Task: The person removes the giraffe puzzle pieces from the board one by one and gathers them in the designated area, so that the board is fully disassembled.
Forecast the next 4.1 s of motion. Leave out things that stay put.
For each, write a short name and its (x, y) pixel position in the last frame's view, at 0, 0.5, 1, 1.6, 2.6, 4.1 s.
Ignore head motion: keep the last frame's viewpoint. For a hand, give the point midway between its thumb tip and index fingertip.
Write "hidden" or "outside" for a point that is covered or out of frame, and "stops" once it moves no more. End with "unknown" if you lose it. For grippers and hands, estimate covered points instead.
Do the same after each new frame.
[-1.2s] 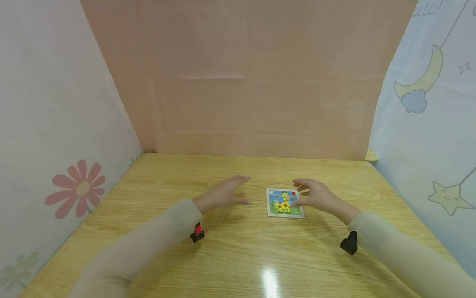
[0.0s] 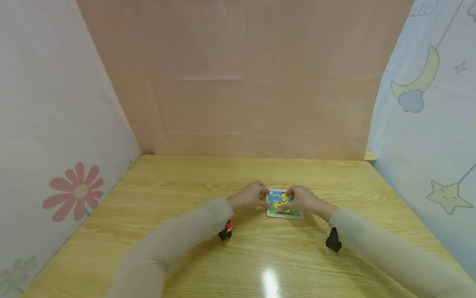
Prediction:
blue and white sky corner puzzle piece: (272, 194) (272, 195) (273, 195) (272, 194) (271, 187) (225, 175)
left hand: (275, 202) (275, 199) (275, 199) (274, 198) (274, 186) (224, 171)

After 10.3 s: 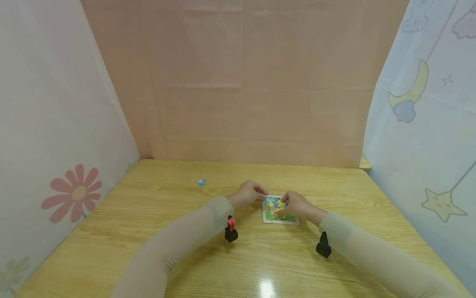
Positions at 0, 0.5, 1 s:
blue, green and yellow edge puzzle piece: (269, 203) (258, 199) (247, 197)
left hand: (271, 199) (261, 195) (248, 194)

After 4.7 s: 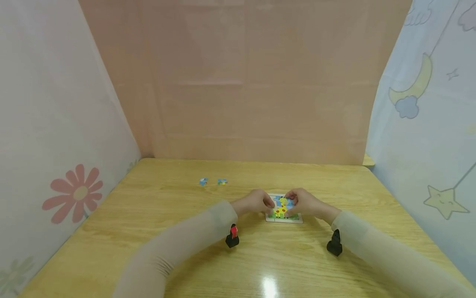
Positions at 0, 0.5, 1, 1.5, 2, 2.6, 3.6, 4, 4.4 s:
green and yellow corner puzzle piece: (272, 214) (272, 214) (272, 213) (271, 210) (256, 206) (220, 197) (199, 195) stops
left hand: (278, 214) (278, 211) (277, 211) (275, 207) (260, 203) (222, 195) (200, 196) stops

